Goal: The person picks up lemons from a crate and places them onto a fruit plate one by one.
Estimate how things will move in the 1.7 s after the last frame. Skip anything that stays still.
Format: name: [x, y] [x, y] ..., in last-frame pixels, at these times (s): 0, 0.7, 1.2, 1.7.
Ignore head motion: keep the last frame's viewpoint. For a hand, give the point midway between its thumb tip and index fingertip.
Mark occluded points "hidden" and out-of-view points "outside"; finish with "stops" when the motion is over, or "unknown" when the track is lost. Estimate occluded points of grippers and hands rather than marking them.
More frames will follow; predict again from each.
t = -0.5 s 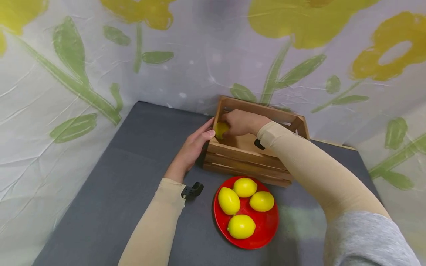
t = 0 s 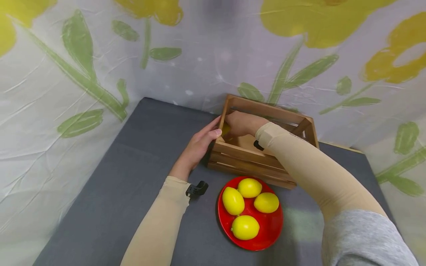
yellow lemon: [226, 131] [226, 132] [226, 132] [247, 123]
right hand: [220, 135] [222, 133] [221, 135] [239, 126]

